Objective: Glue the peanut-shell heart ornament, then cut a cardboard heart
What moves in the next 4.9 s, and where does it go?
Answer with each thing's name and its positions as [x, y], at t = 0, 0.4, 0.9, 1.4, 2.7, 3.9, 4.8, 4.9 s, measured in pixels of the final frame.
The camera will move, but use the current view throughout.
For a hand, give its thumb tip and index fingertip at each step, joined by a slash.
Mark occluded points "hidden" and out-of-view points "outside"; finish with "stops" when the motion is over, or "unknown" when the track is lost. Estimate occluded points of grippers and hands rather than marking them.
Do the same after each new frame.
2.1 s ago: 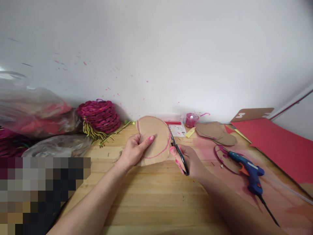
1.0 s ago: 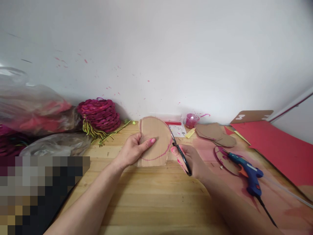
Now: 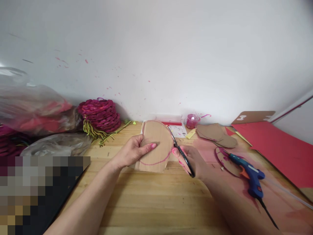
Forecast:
cardboard piece with pink heart outline: [155, 146] [154, 146] [155, 150] [155, 150] [153, 149] [159, 139] stops
black-handled scissors: [181, 153] [180, 153] [182, 153] [181, 152] [180, 152] [185, 148] stops
left hand: [158, 145]/[155, 147] [156, 145]/[152, 147] [157, 151]/[154, 152] [157, 149]/[153, 151] [155, 152]/[155, 150] [156, 140]/[152, 130] stops
right hand: [171, 150]/[183, 160] [169, 153]/[182, 160] [170, 152]/[183, 160] [171, 151]/[181, 161] [170, 153]/[184, 161] [175, 143]/[183, 155] stops

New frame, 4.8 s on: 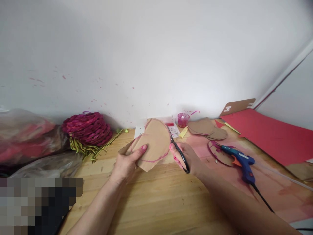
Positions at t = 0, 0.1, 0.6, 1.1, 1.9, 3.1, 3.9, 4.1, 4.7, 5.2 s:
cardboard piece with pink heart outline: [150, 144] [150, 144] [149, 144] [146, 144] [147, 146] [145, 145] [145, 147] [144, 148] [141, 142] [140, 140]
left hand: [147, 145]/[143, 135] [148, 145]/[143, 135] [146, 145]/[141, 135] [143, 145]/[140, 134] [145, 147]/[143, 137] [146, 143]/[143, 136] [145, 146]/[143, 140] [143, 146]/[141, 139] [125, 134]/[131, 135] [147, 144]/[140, 136]
right hand: [169, 144]/[178, 154] [168, 145]/[179, 154] [167, 147]/[180, 155] [166, 150]/[178, 156] [167, 149]/[179, 155] [164, 149]/[178, 157] [166, 151]/[180, 158] [165, 151]/[180, 158] [165, 151]/[178, 156] [163, 154]/[175, 161]

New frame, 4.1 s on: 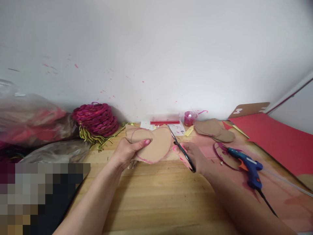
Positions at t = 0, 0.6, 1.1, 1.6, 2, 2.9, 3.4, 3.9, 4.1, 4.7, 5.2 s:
cardboard piece with pink heart outline: [151, 142] [148, 137] [147, 135] [146, 134] [145, 134] [143, 133] [144, 138] [144, 137] [143, 136] [143, 134] [144, 136]
black-handled scissors: [181, 149] [181, 149] [179, 151] [179, 151] [179, 152] [178, 153] [178, 155] [179, 155] [178, 155] [177, 157] [178, 158]
left hand: [150, 141]/[148, 134] [133, 127]/[138, 129] [154, 139]/[147, 130] [153, 138]/[146, 128] [152, 139]/[146, 129] [148, 137]/[144, 129] [149, 141]/[145, 132] [149, 142]/[145, 131] [147, 141]/[145, 131] [146, 136]/[143, 129] [148, 138]/[144, 131]
right hand: [172, 148]/[185, 156] [171, 148]/[184, 154] [169, 151]/[180, 158] [169, 150]/[183, 157] [168, 153]/[183, 157] [167, 153]/[181, 160] [167, 156]/[182, 161] [169, 156]/[183, 162] [168, 157]/[182, 162] [166, 160]/[181, 165] [166, 161]/[181, 165]

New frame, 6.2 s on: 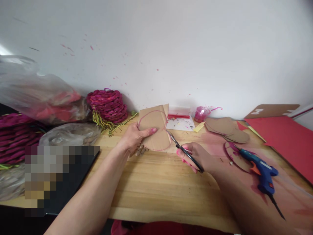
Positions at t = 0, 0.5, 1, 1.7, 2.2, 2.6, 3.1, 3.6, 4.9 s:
cardboard piece with pink heart outline: [155, 128] [155, 128] [155, 129] [155, 130] [155, 129] [155, 129] [158, 125] [157, 122] [165, 128]
black-handled scissors: [185, 152] [185, 151] [184, 152] [184, 153] [184, 152] [184, 152] [183, 150] [186, 145] [190, 143]
left hand: [158, 130]/[155, 122] [158, 129]/[155, 122] [159, 130]/[155, 123] [159, 131]/[156, 123] [160, 131]/[156, 123] [158, 130]/[156, 122] [157, 126]/[157, 123] [156, 126]/[154, 122] [164, 131]/[161, 126]
right hand: [174, 154]/[185, 160] [173, 154]/[185, 161] [174, 154]/[186, 161] [174, 155]/[186, 161] [173, 155]/[183, 162] [174, 155]/[184, 160] [171, 150]/[181, 156] [175, 145]/[184, 153] [183, 137]/[184, 149]

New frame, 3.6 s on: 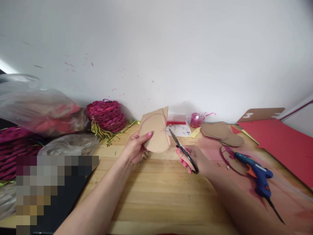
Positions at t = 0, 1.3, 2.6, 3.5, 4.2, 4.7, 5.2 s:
cardboard piece with pink heart outline: [155, 130] [162, 135] [166, 140] stops
left hand: [153, 134]/[151, 130] [161, 139]/[159, 134] [169, 146]/[162, 133] [169, 146]/[162, 134] [170, 146]/[163, 135] [170, 146]/[163, 134] [168, 145]/[162, 134]
right hand: [173, 152]/[182, 159] [179, 143]/[181, 156] [179, 144]/[179, 155] [179, 144]/[182, 155] [179, 145]/[180, 156] stops

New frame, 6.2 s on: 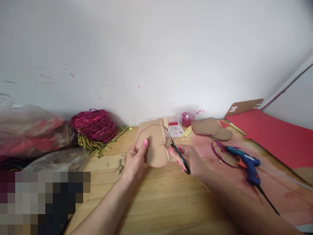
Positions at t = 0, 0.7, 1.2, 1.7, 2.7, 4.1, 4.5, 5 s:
right hand: [167, 151]/[180, 159] [170, 148]/[178, 159] [171, 148]/[178, 160] [171, 148]/[179, 160] [167, 151]/[180, 159] [172, 145]/[171, 161] [171, 145]/[173, 159] [171, 145]/[175, 158]

